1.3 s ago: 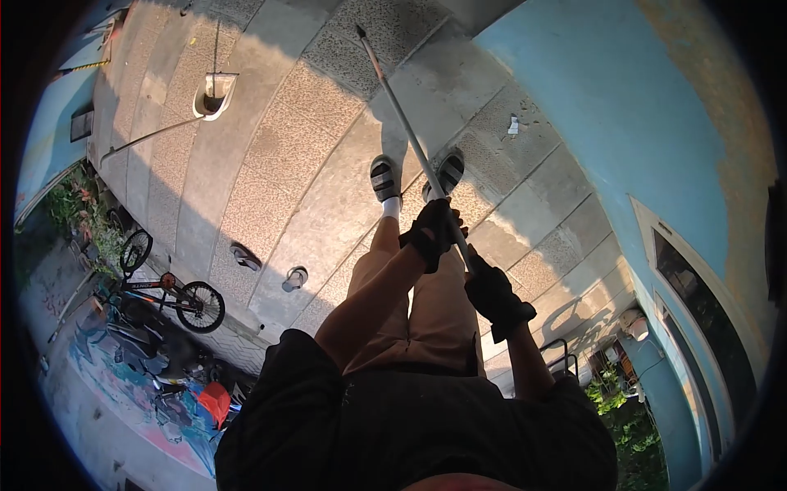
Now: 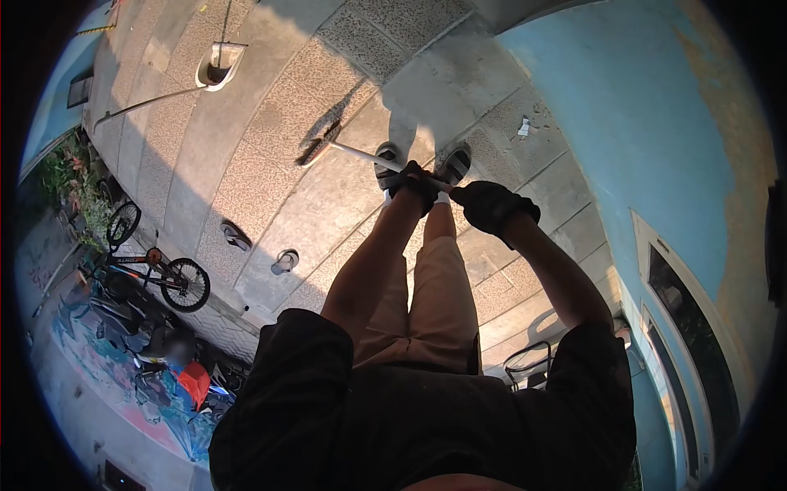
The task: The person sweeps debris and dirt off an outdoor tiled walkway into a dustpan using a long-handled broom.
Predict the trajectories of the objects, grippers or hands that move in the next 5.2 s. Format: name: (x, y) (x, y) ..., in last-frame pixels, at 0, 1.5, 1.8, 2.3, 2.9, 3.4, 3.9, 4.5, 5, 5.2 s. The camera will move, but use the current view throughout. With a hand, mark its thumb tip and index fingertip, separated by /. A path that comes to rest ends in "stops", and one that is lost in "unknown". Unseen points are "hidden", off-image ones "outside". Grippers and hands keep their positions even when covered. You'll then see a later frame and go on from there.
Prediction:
long-handled broom with black bristles: (369, 157) (486, 77) (500, 81) (530, 91) (436, 111) (411, 90) (421, 65) (447, 42) (435, 54) (417, 57)
left hand: (419, 192)/(419, 179) (531, 106)/(532, 111) (545, 121)/(542, 127) (544, 140)/(541, 146) (436, 154)/(429, 156) (392, 139)/(383, 144) (398, 112)/(389, 118) (425, 75)/(424, 77) (395, 82)/(395, 89) (385, 78)/(388, 83)
right hand: (470, 201)/(457, 193) (568, 150)/(558, 140) (596, 174)/(584, 158) (555, 214)/(560, 188) (437, 201)/(431, 197) (353, 192)/(362, 177) (340, 180)/(367, 162) (366, 123)/(394, 110) (371, 112)/(385, 101) (343, 147)/(369, 131)

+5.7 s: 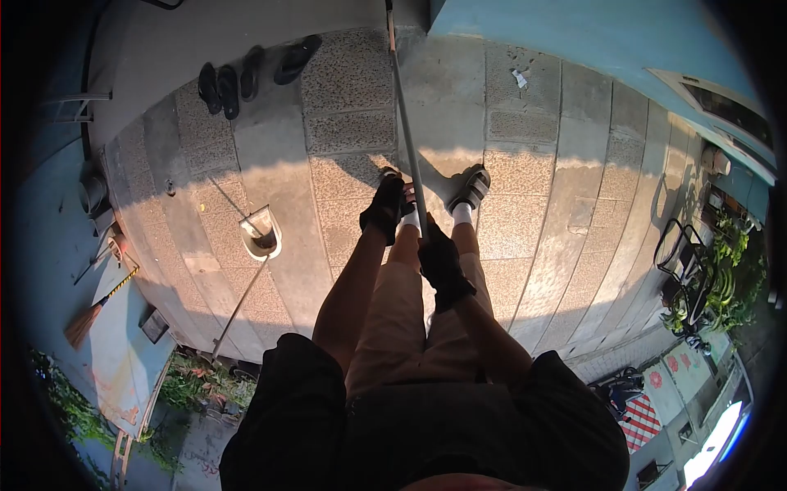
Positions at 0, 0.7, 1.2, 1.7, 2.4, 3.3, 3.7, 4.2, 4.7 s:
long-handled broom with black bristles: (406, 129) (405, 157) (418, 109) (417, 103) (411, 126) (431, 130) (378, 14) (414, 74) (382, 84)
left hand: (402, 179)/(406, 180) (391, 175)/(394, 180) (385, 177)/(388, 178) (386, 176)/(387, 177) (392, 155)/(400, 158) (447, 179)/(443, 180) (387, 31)/(384, 34) (419, 109)/(418, 106) (387, 119)/(384, 118)
right hand: (421, 242)/(428, 216) (429, 267)/(431, 243) (436, 209)/(440, 185) (426, 178)/(424, 166) (438, 213)/(432, 203) (462, 260)/(456, 234) (406, 79)/(402, 84) (428, 163)/(431, 169) (414, 170)/(401, 167)

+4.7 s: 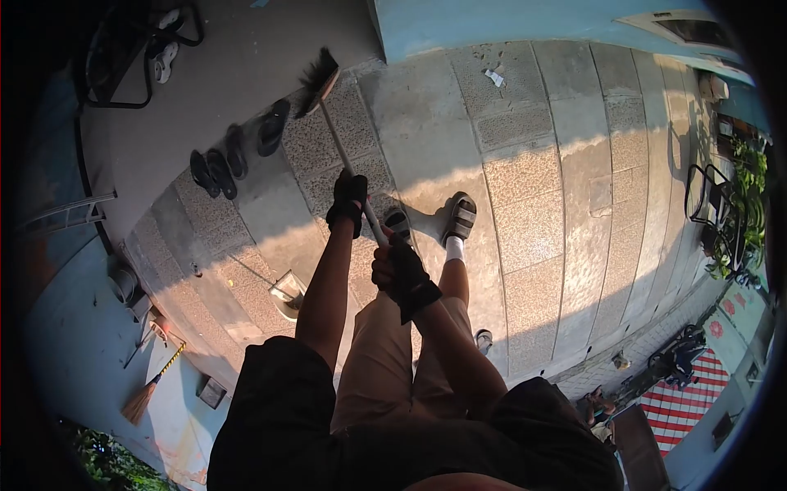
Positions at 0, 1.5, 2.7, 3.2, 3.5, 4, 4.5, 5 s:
long-handled broom with black bristles: (341, 150) (420, 164) (479, 176) (439, 160) (427, 166) (423, 173) (405, 189) (381, 141)
left hand: (360, 179)/(358, 179) (430, 191)/(427, 189) (501, 213)/(497, 206) (453, 183)/(447, 180) (443, 196)/(438, 190) (434, 207)/(431, 201) (414, 218)/(411, 206) (390, 162)/(387, 165)
right hand: (394, 233)/(382, 233) (467, 261)/(467, 269) (539, 295)/(528, 278) (498, 246)/(496, 251) (490, 270)/(487, 269) (474, 287)/(473, 296) (448, 301)/(444, 317) (412, 225)/(408, 234)

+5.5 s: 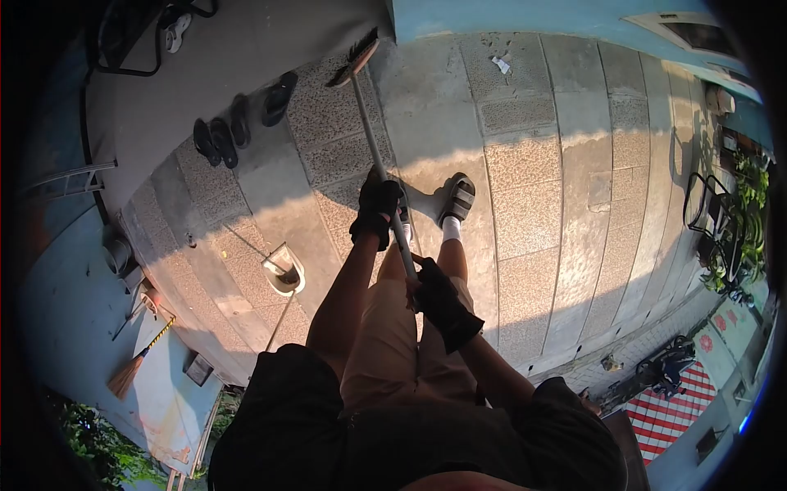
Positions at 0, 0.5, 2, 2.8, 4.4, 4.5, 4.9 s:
long-handled broom with black bristles: (373, 145) (392, 140) (362, 194) (348, 252) (431, 267) (405, 221) (488, 132)
white long-handled dustpan: (284, 271) (284, 271) (284, 271) (284, 271) (297, 171) (296, 162) (301, 157)
left hand: (394, 186)/(391, 180) (400, 168)/(396, 167) (253, 338)/(262, 342) (264, 388)/(279, 392) (219, 303)/(214, 295) (202, 304)/(204, 294) (184, 269)/(190, 258)
right hand: (406, 281)/(409, 259) (415, 217)/(404, 228) (403, 258)/(405, 257) (379, 277)/(382, 277) (448, 301)/(446, 301) (436, 253)/(430, 254) (511, 160)/(508, 163)

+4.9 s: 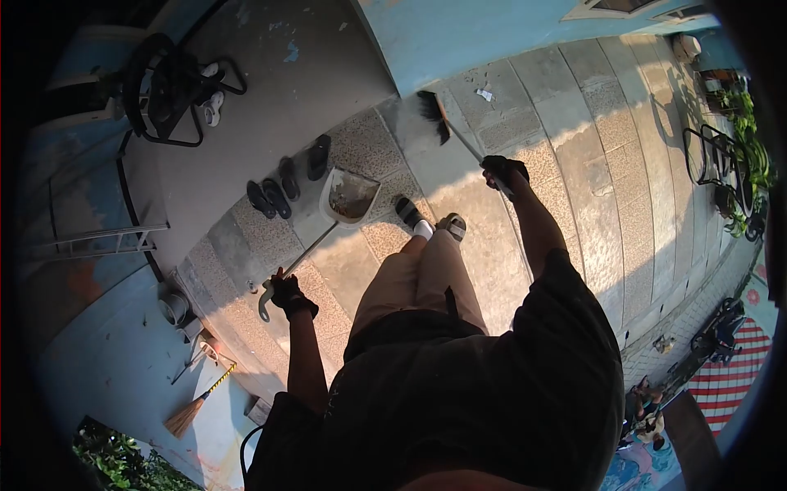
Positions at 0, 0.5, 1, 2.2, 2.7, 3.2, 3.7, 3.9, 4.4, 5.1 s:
long-handled broom with black bristles: (469, 149) (455, 172) (546, 118) (531, 148) (548, 140) (578, 120) (604, 94) (606, 87) (610, 93) (611, 111)
white long-handled dustpan: (347, 200) (348, 200) (376, 186) (373, 190) (398, 174) (423, 142) (433, 134) (437, 138) (461, 161) (502, 194)
left hand: (273, 277)/(277, 269) (288, 261)/(290, 253) (320, 263)/(320, 258) (320, 279)/(319, 275) (349, 232)/(350, 221) (359, 189)/(363, 183) (410, 155)/(407, 153) (440, 172)/(431, 170) (503, 234)/(500, 229) (571, 275)/(566, 270)
right hand: (487, 162)/(486, 164) (486, 183)/(484, 188) (559, 136)/(559, 136) (554, 177)/(559, 178) (557, 157)/(555, 162) (588, 147)/(592, 152) (620, 118)/(622, 123) (624, 102)/(626, 107) (635, 109)/(637, 110) (630, 108)/(631, 108)

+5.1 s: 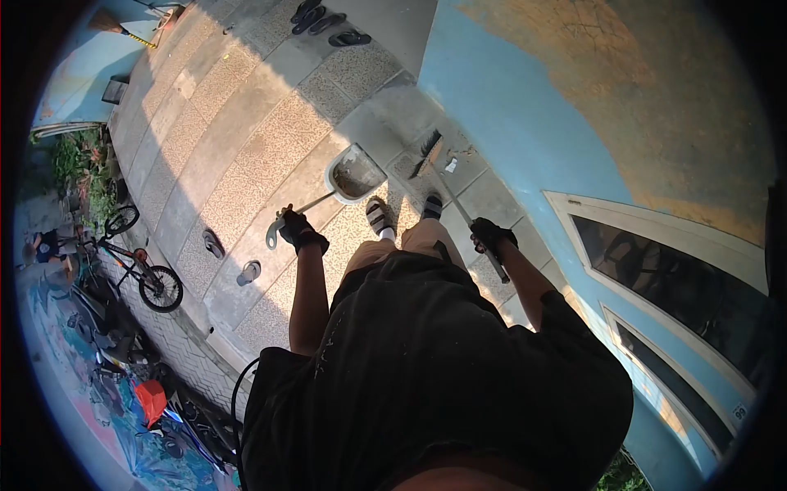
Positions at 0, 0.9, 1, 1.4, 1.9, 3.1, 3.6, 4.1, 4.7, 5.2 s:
long-handled broom with black bristles: (457, 206) (441, 183) (439, 183) (447, 173) (443, 181) (461, 190) (451, 205) (458, 214) (442, 197) (437, 158)
white long-handled dustpan: (353, 176) (350, 179) (351, 177) (351, 171) (349, 171) (410, 112) (458, 129) (464, 134) (465, 127) (473, 127)
left hand: (286, 209)/(289, 203) (278, 236)/(282, 232) (276, 234)/(279, 230) (266, 230)/(270, 223) (262, 203)/(261, 202) (342, 47)/(339, 50) (436, 58)/(432, 65) (455, 68)/(451, 70) (449, 82)/(436, 79) (459, 88)/(448, 87)
right hand: (471, 227)/(474, 230) (460, 194)/(463, 198) (455, 192)/(457, 195) (462, 190)/(465, 195) (451, 200)/(448, 204) (452, 203)/(448, 204) (428, 224)/(423, 225) (428, 219)/(431, 219) (435, 191)/(433, 192) (424, 158)/(424, 161)

